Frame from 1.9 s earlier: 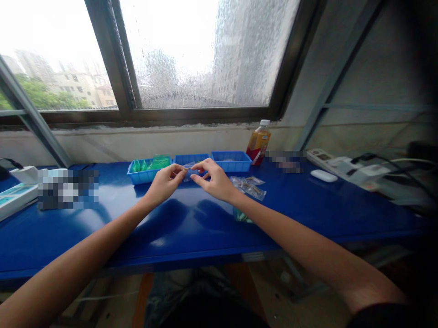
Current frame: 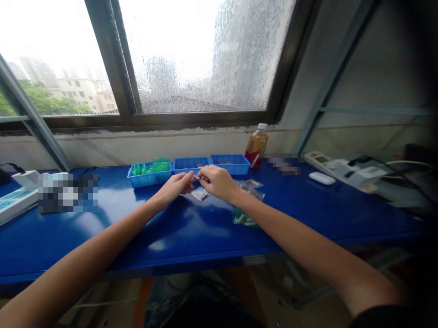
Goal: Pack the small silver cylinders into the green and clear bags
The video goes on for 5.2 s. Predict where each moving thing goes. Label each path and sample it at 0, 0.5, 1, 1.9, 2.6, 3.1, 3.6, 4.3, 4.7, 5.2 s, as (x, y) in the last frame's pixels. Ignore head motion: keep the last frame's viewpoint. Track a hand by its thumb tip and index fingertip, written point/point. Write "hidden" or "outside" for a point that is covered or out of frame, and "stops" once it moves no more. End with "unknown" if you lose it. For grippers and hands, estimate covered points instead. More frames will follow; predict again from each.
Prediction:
small clear bag: (196, 177) (193, 168) (191, 176) (193, 173) hidden hidden hidden hidden hidden hidden
small clear bag: (200, 193) (200, 193) (200, 193) (200, 193) (200, 193) (196, 189) (196, 180) (194, 168) (193, 176) (193, 177)
left hand: (194, 173)/(195, 183) (192, 175)/(192, 175) (192, 174)/(189, 176) (193, 171)/(190, 177) (203, 195)/(197, 187) (198, 193)/(198, 183) (197, 185)/(190, 174) (193, 173)/(192, 180) (190, 169)/(195, 180) (195, 176)/(193, 180)
right hand: (201, 179)/(199, 179) (197, 173)/(197, 174) (200, 177)/(194, 178) (202, 175)/(194, 173) (226, 157)/(227, 150) (198, 189)/(195, 178) (199, 178)/(200, 175) (199, 172)/(199, 174) (202, 174)/(195, 176) (195, 179)/(196, 180)

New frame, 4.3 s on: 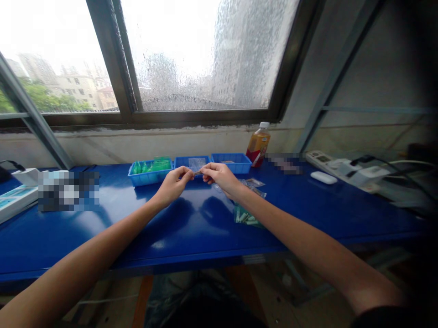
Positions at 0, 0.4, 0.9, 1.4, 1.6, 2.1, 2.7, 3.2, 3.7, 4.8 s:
small clear bag: (196, 167) (195, 174) (195, 176) (195, 170) (194, 167) (198, 174) (196, 172) (201, 167) (195, 170) (232, 146)
left hand: (194, 171)/(194, 178) (192, 168)/(196, 178) (196, 174)/(194, 178) (192, 166)/(196, 181) (194, 172)/(191, 175) (199, 179)/(197, 179) (192, 176)/(193, 175) (192, 171)/(193, 178) (194, 176)/(191, 176) (205, 192)/(206, 183)
right hand: (200, 170)/(201, 173) (204, 173)/(197, 175) (197, 178)/(197, 179) (203, 172)/(201, 173) (199, 176)/(196, 175) (202, 173)/(200, 176) (197, 167)/(195, 179) (203, 168)/(203, 169) (197, 176)/(195, 177) (228, 149)/(225, 142)

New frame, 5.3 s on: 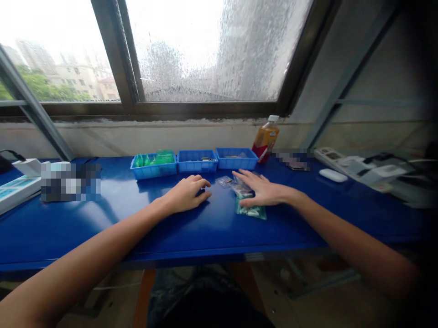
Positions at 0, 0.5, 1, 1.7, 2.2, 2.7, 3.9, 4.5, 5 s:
green zip bag: (251, 209) (192, 202) (195, 204) (195, 204) (195, 204) (195, 204) (195, 204) (182, 176) (181, 174)
clear bag with metal parts: (242, 190) (230, 187) (214, 183) stops
silver cylinder: hidden hidden (214, 196) (209, 183) (205, 173) hidden hidden (194, 186) (194, 186)
left hand: (210, 193)/(211, 187) (192, 182)/(191, 177) (194, 175)/(191, 166) (202, 180)/(204, 178) (202, 175)/(203, 170) (200, 168)/(201, 173) (200, 189)/(199, 187) (179, 170)/(181, 171) (184, 172)/(182, 168)
right hand: (240, 205)/(234, 172) (187, 193)/(190, 182) (205, 164)/(204, 169) (210, 178)/(207, 181) (203, 165)/(205, 168) (202, 170)/(204, 174) outside unknown

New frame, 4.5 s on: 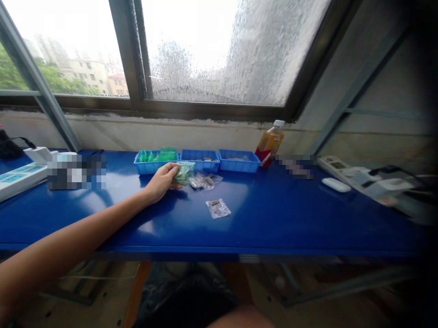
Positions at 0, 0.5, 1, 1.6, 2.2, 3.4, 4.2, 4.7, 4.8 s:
green zip bag: (183, 174) (183, 172) (200, 167) (196, 173) (165, 151) (194, 166) (195, 170) (194, 161) (194, 161)
left hand: (181, 169)/(183, 169) (185, 171)/(184, 167) (189, 171)/(197, 172) (193, 166)/(194, 168) (159, 151)/(160, 142) (191, 166)/(185, 165) (170, 169)/(171, 166) (192, 171)/(194, 168) (195, 178)/(196, 171)

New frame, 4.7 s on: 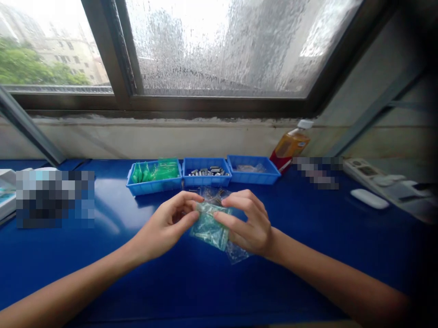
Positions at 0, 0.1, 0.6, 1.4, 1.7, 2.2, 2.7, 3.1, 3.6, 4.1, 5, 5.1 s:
green zip bag: (211, 225) (210, 224) (199, 230) (168, 207) (167, 207) (166, 203) (166, 206) (166, 207) (167, 207) (181, 205) (179, 209) (176, 211)
small clear bag with pins: hidden hidden (200, 197) (200, 197) (200, 197) (197, 198) (191, 202) stops
clear bag with metal parts: (216, 196) (216, 196) (216, 196) (213, 200) (218, 206) hidden hidden hidden (218, 211) hidden hidden hidden
thin metal pin: hidden hidden (192, 182) (192, 182) (192, 182) (192, 182) (188, 183) (185, 183) (181, 184) (177, 182) (175, 188) (175, 189)
left hand: (201, 214)/(203, 201) (206, 222)/(205, 205) (192, 217)/(200, 218) (163, 199)/(168, 200) (163, 198)/(168, 199) (158, 196)/(164, 193) (160, 199)/(168, 196) (161, 197)/(168, 196) (161, 198)/(169, 196) (176, 197)/(184, 194) stops
right hand: (222, 218)/(215, 219) (218, 220)/(212, 222) (207, 222)/(199, 222) (212, 197)/(204, 192) (222, 200)/(214, 195) (196, 193)/(199, 194) (193, 193)/(189, 192) (192, 195)/(189, 198) (190, 191)/(188, 193) (185, 189)/(179, 187) (182, 196)/(180, 198) (179, 204)/(180, 201)

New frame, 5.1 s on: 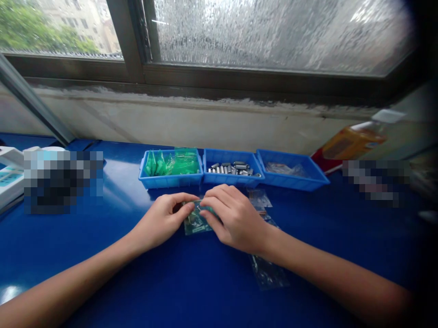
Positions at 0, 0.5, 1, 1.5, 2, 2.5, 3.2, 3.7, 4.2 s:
green zip bag: (197, 219) (200, 220) (200, 220) (200, 210) (201, 210) (199, 205) (182, 204) (185, 198) (184, 202)
clear bag with metal parts: hidden hidden hidden hidden hidden hidden hidden (250, 220) (249, 230)
left hand: (196, 204)/(204, 199) (196, 207)/(204, 203) (198, 207)/(205, 201) (196, 205)/(201, 190) (198, 205)/(202, 191) (192, 201)/(197, 188) (172, 198)/(179, 198) (175, 197)/(178, 181) (177, 202)/(167, 212)
right hand: (203, 211)/(202, 206) (207, 205)/(203, 211) (206, 207)/(199, 209) (208, 204)/(201, 205) (208, 200)/(198, 194) (212, 206)/(210, 202) (224, 209)/(220, 209) (244, 217)/(237, 206) (239, 215)/(234, 203)

